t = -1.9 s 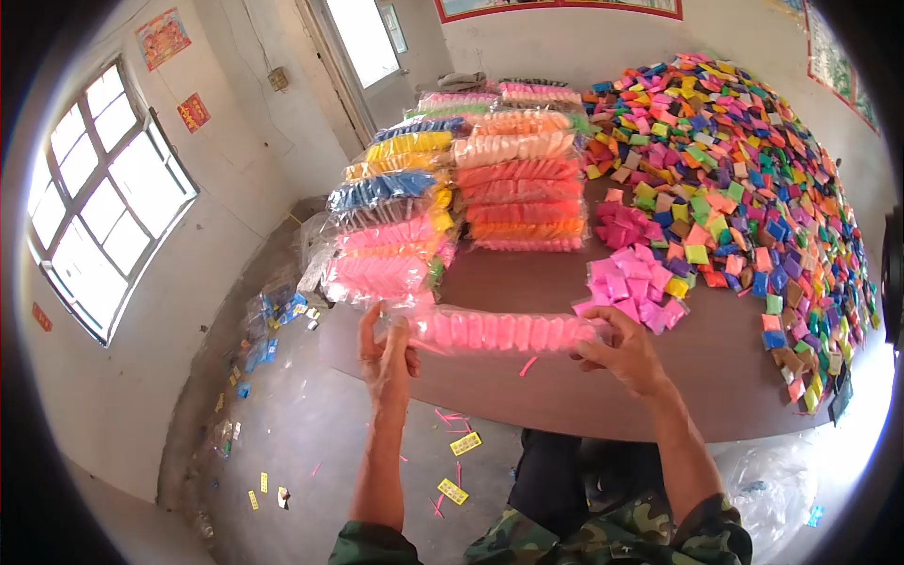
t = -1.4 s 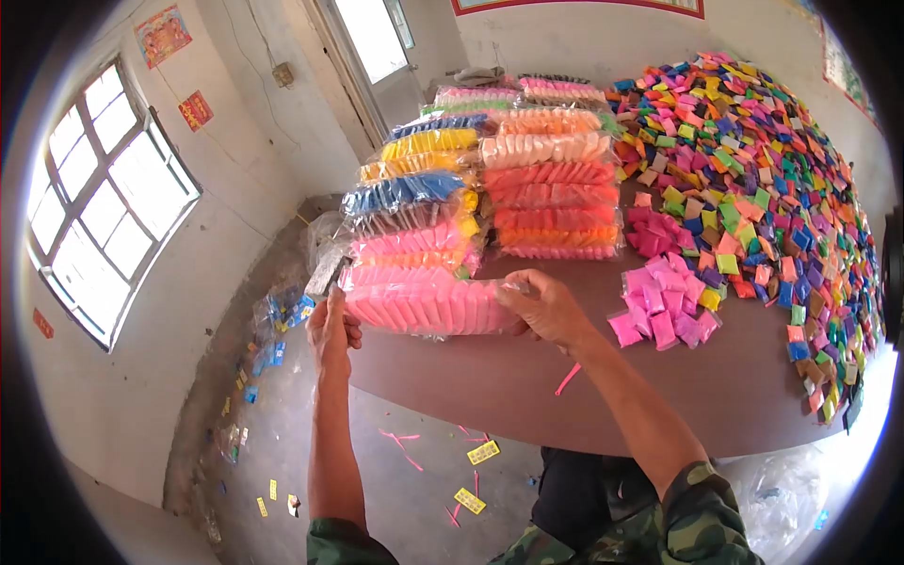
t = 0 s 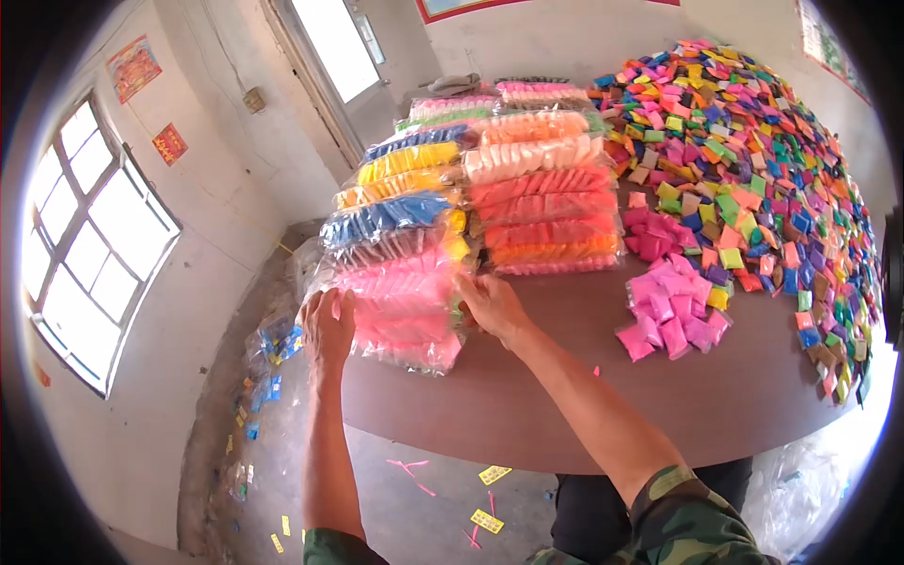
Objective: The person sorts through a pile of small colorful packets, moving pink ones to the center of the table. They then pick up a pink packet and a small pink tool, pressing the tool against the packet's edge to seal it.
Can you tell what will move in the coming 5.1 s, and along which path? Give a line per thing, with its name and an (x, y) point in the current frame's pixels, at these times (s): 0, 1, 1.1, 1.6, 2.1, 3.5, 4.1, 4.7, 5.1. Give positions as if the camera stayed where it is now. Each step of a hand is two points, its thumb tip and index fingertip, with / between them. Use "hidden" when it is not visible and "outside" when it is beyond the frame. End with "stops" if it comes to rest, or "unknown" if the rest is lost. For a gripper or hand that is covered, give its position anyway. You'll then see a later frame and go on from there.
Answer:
long clear bag of pink packets: (401, 292) (414, 306) (414, 306) (414, 306) (414, 306) (383, 296) (383, 286) (383, 285) (391, 287)
left hand: (348, 295)/(333, 291) (606, 414)/(599, 394) (599, 409)/(592, 392) (587, 383)/(571, 365) (587, 383)/(570, 366) (364, 320)/(361, 320) (363, 307)/(367, 309) (370, 310)/(362, 310) (421, 351)/(411, 341)
right hand: (453, 276)/(464, 296) (744, 406)/(746, 399) (745, 408)/(747, 400) (743, 407)/(744, 402) (702, 403)/(708, 382) stops

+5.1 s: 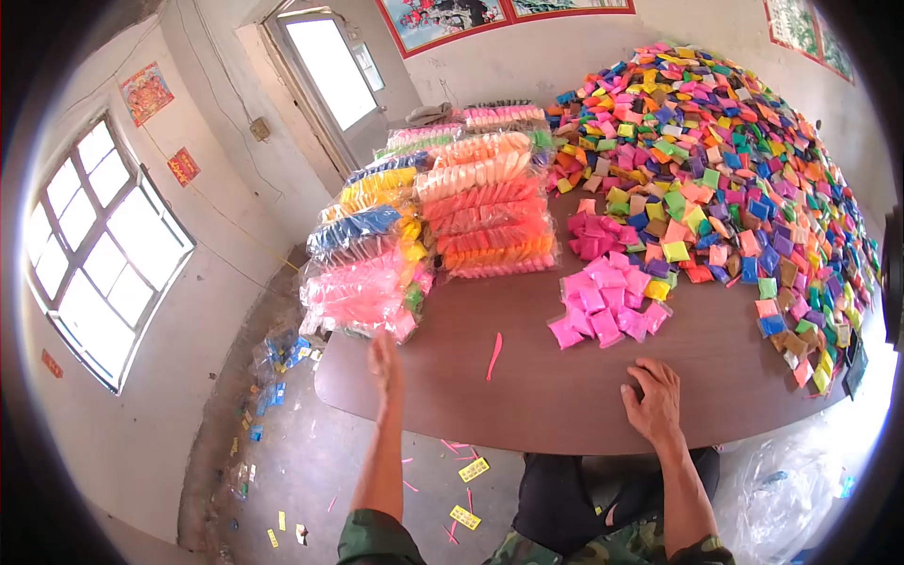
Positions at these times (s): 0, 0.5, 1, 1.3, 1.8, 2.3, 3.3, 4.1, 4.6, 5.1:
small pink packet: (631, 323) (631, 323) (631, 323) (631, 323) (631, 323) (630, 321) (654, 379) (623, 417) (616, 415) (615, 417)
small pink packet: (654, 316) (654, 316) (654, 316) (654, 316) (654, 316) (659, 334) (670, 373) stops
left hand: (386, 341)/(381, 334) (481, 389)/(462, 376) stops
right hand: (628, 390)/(633, 371) (631, 390)/(634, 374) (630, 392)/(633, 377) (631, 391)/(634, 379) (630, 385)/(638, 360) (634, 328)/(646, 305) (665, 391)/(673, 382) (639, 435)/(636, 425) (599, 455)/(610, 419) (598, 461)/(610, 420)

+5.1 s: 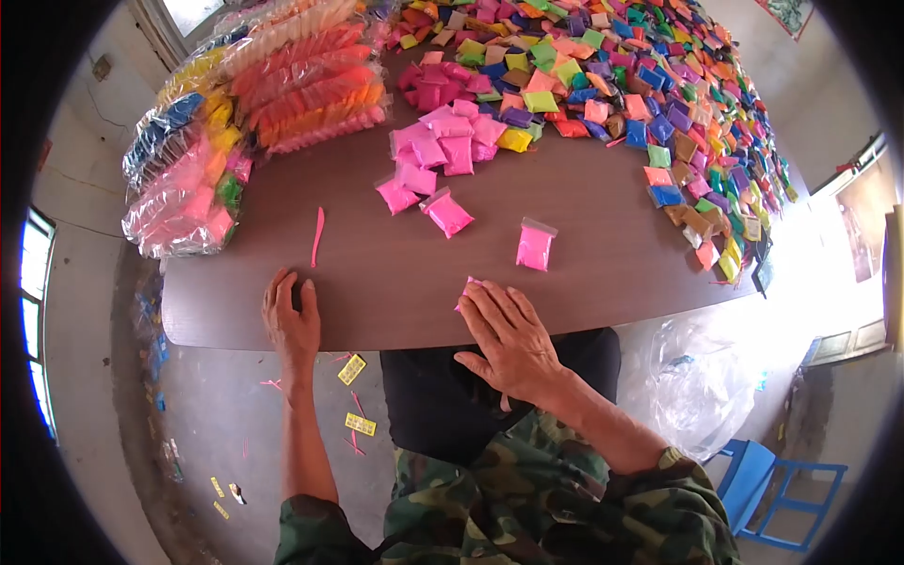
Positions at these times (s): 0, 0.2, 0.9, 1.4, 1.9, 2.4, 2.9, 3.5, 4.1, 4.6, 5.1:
small pink packet: (473, 297) (483, 305) (496, 311) stops
small pink packet: (535, 244) (535, 244) (535, 244) (536, 236) (543, 253) (556, 261) (561, 261) stops
small pink packet: (448, 213) (448, 213) (448, 213) (448, 213) (448, 213) (448, 213) (448, 213) (448, 213) (442, 213) (472, 241) (469, 242)
right hand: (462, 355)/(465, 302) (471, 351)/(477, 299) (497, 343)/(507, 293) (523, 247)/(532, 219) (539, 243)/(551, 239) (543, 295)/(546, 263) (539, 296)/(551, 258) (556, 291)/(563, 261) (434, 229)/(434, 205) (489, 220)/(490, 212) (458, 274)/(466, 239)

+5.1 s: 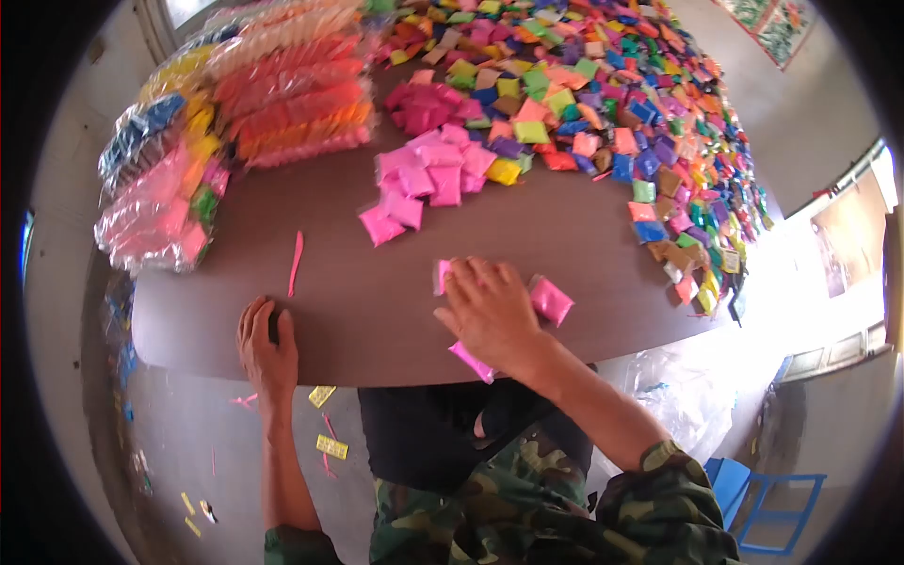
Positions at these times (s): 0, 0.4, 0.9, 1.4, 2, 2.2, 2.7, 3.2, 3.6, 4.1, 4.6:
small pink packet: (455, 278) (456, 277) (456, 268) (453, 267) (451, 270) (453, 274) (459, 270) (474, 279) stops
right hand: (443, 312)/(453, 276) (438, 316)/(453, 279) (427, 317)/(444, 275) (423, 320)/(443, 281) (422, 317)/(443, 272) (426, 321)/(441, 274) (449, 336)/(466, 280) (532, 335)/(547, 296) (527, 336)/(543, 297) (478, 392)/(489, 346) (466, 399)/(473, 350)

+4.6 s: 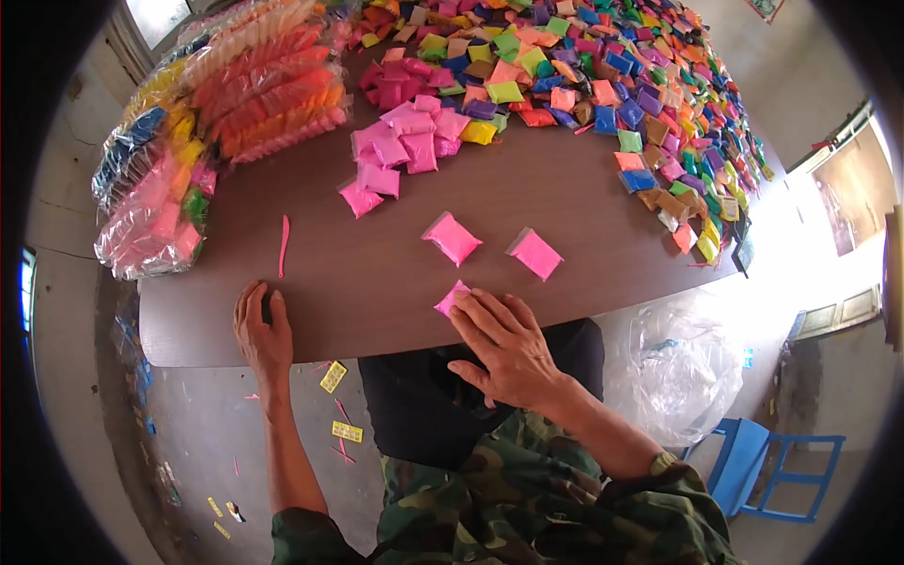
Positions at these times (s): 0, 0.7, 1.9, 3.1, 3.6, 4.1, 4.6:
small pink packet: (460, 304) (463, 306) (456, 295) (502, 274) (501, 255) stops
small pink packet: (535, 253) (535, 253) (535, 253) (534, 245) (533, 226) stops
small pink packet: (452, 237) (452, 237) (449, 238) (486, 212) stops
right hand: (455, 361)/(457, 309) (463, 349)/(464, 300) (474, 282)/(467, 254) (499, 273)/(515, 230) (496, 263)/(516, 214) (495, 285)/(511, 240) (512, 289)/(516, 236)

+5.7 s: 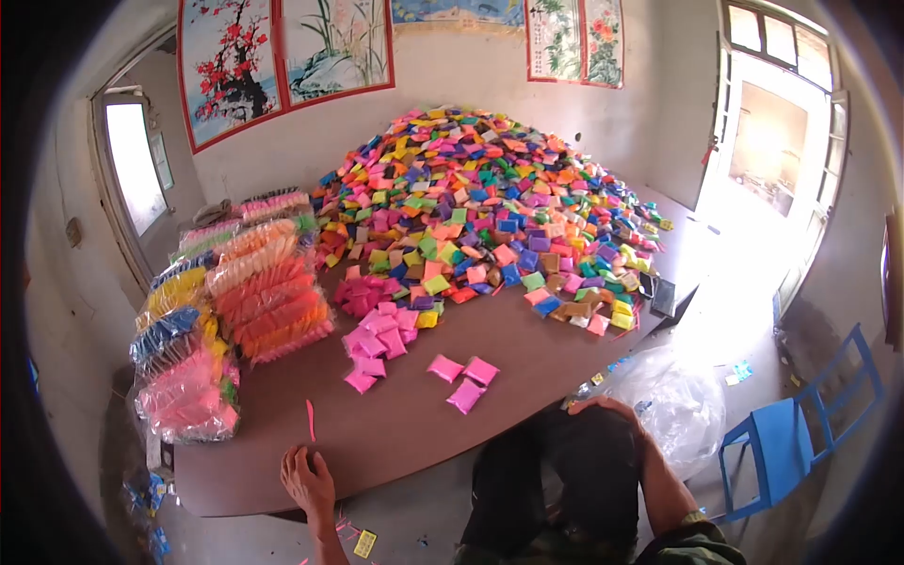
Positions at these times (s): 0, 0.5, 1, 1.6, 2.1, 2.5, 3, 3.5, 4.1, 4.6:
small pink plastic tool: (311, 420) (311, 420) (311, 420) (311, 420) (311, 420) (311, 420) (311, 420) (311, 415) (320, 424) (415, 432)
small pink packet: (465, 395) (465, 395) (465, 395) (465, 395) (465, 395) (465, 395) (465, 395) (465, 395) (464, 393) (462, 415)
left hand: (316, 458)/(304, 450) (313, 457)/(304, 451) (310, 455)/(302, 448) (313, 451)/(305, 447) (315, 459)/(305, 451) (317, 459)/(304, 451) (314, 455)/(305, 450) (313, 424)/(305, 427) (318, 427)/(313, 426) (410, 435)/(407, 435)
right hand: (600, 399)/(575, 412) (601, 421)/(571, 428) (550, 418)/(531, 423) (513, 414)/(505, 405) (496, 398)/(489, 399) (493, 394)/(488, 400) (488, 406)/(486, 405) (490, 409)/(487, 404) (467, 412)/(465, 390) (471, 431)/(473, 407)

